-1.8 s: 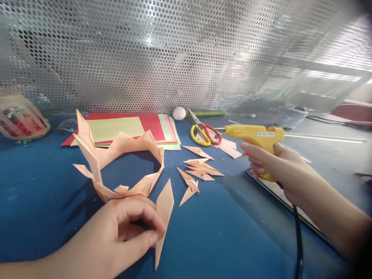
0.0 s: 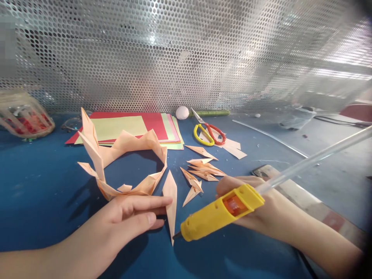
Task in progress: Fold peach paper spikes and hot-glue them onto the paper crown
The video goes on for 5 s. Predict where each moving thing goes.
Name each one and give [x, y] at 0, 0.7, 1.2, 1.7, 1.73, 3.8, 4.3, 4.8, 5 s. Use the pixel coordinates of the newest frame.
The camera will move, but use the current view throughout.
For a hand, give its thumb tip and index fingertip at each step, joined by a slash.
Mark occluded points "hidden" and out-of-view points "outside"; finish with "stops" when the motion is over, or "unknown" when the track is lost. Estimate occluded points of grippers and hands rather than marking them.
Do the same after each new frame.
yellow hot glue gun: [224, 211] [227, 208] [228, 210] [222, 205] [222, 205] hidden [217, 188] [220, 179] [220, 184]
left hand: [165, 211]/[171, 197] [167, 211]/[172, 195] [166, 211]/[171, 195] [163, 207]/[169, 198] [163, 207]/[169, 198] [163, 207]/[170, 199] [152, 209]/[163, 201] [156, 216]/[164, 203] [156, 216]/[164, 206]

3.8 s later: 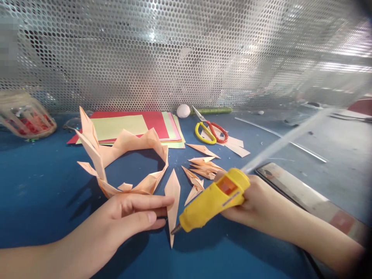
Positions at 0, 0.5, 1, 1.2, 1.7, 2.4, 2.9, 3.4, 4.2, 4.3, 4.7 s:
yellow hot glue gun: hidden [219, 187] [222, 178] [223, 182] [226, 182] [229, 182] [233, 180] [224, 182] [228, 184] stops
folded peach paper spike: [173, 203] [175, 200] [175, 199] [174, 199] [174, 199] [173, 197] stops
left hand: [164, 207]/[171, 198] [152, 208]/[164, 200] [157, 215]/[165, 202] [157, 216]/[165, 205] [158, 215]/[165, 203] [160, 213]/[167, 200] [159, 213]/[167, 204] [156, 214]/[167, 203] stops

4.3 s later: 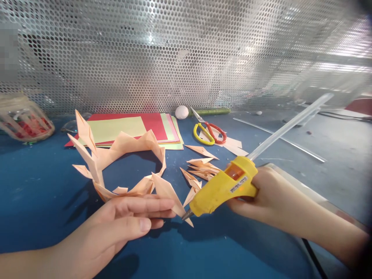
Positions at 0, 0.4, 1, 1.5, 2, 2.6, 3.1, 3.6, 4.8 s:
yellow hot glue gun: [226, 186] [227, 185] [225, 191] [225, 183] [244, 138] [226, 143] [225, 142] [238, 144] [238, 144]
folded peach paper spike: [170, 197] [170, 198] [169, 198] [170, 200] [170, 200] [173, 205] [128, 140] hidden [149, 162]
peach paper crown: [123, 165] [123, 165] [123, 165] [123, 165] [123, 165] [123, 165] [123, 165] [123, 165] [135, 169]
left hand: [152, 216]/[164, 206] [152, 216]/[163, 206] [149, 214]/[161, 207] [148, 212]/[161, 205] [147, 214]/[162, 206] [155, 226]/[164, 212] [111, 224]/[133, 150] unknown
right hand: [231, 200]/[250, 203] [234, 199]/[254, 205] [236, 205]/[253, 207] [234, 199]/[252, 202] [240, 149]/[257, 144] [223, 150]/[220, 147] [223, 157]/[221, 141] [176, 195]/[156, 177] [155, 184]/[155, 187]

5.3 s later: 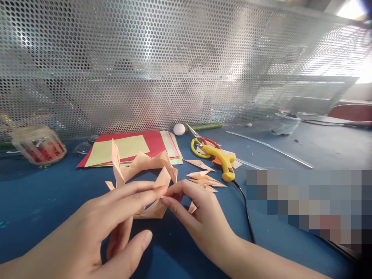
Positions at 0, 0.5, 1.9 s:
folded peach paper spike: [162, 181] [159, 182] [158, 188]
left hand: [140, 228]/[163, 190] [142, 210]/[152, 172] [149, 210]/[145, 215]
right hand: [164, 195]/[164, 202] [162, 197]/[163, 203] [163, 203]/[164, 210]

